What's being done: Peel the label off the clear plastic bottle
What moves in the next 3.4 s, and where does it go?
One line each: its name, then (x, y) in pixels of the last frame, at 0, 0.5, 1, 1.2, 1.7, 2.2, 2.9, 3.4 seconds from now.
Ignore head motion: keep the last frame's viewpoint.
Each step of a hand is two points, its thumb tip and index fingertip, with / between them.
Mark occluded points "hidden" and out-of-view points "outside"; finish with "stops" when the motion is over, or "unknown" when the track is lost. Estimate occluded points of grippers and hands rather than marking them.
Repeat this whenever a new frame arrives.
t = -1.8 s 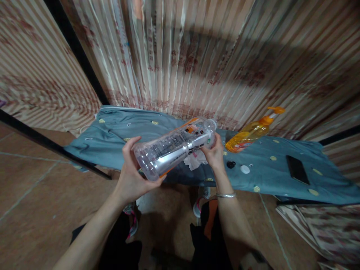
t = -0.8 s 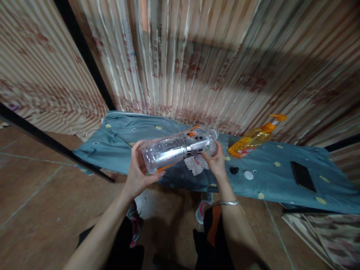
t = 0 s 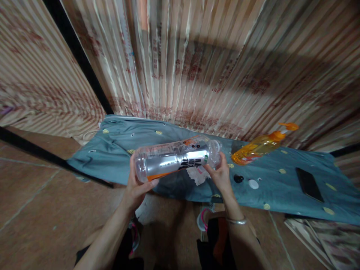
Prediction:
clear plastic bottle with label: (177, 158) (177, 159) (175, 165) (179, 166) (192, 161) (181, 165) stops
left hand: (157, 176)/(143, 149) (159, 180)/(142, 148) (158, 189)/(140, 155) (161, 191)/(141, 156) (168, 192)/(147, 154) unknown

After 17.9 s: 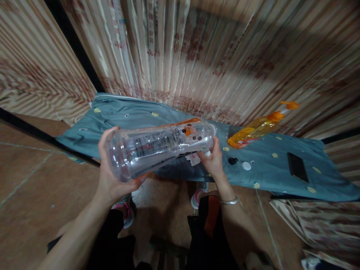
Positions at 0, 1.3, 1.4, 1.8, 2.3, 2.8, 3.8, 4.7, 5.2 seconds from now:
clear plastic bottle with label: (162, 149) (164, 141) (163, 141) (164, 142) (164, 143) (162, 147) (162, 151) stops
left hand: (151, 176)/(116, 129) (151, 173)/(117, 123) (150, 171)/(115, 124) (149, 171)/(126, 132) (148, 171)/(127, 131) (147, 174)/(125, 136) (151, 177)/(123, 137) (150, 176)/(128, 143) (148, 176)/(128, 145)

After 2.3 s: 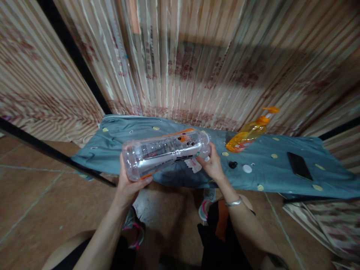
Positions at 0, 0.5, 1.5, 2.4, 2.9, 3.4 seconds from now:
clear plastic bottle with label: (166, 153) (165, 157) (165, 161) stops
left hand: (154, 178)/(134, 145) (153, 181)/(132, 150) (156, 183)/(131, 151) (156, 182)/(135, 156) stops

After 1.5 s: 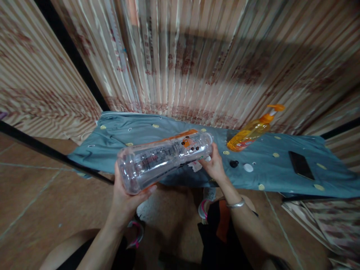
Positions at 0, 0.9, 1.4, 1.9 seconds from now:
left hand: (156, 184)/(130, 150) (155, 183)/(134, 155) stops

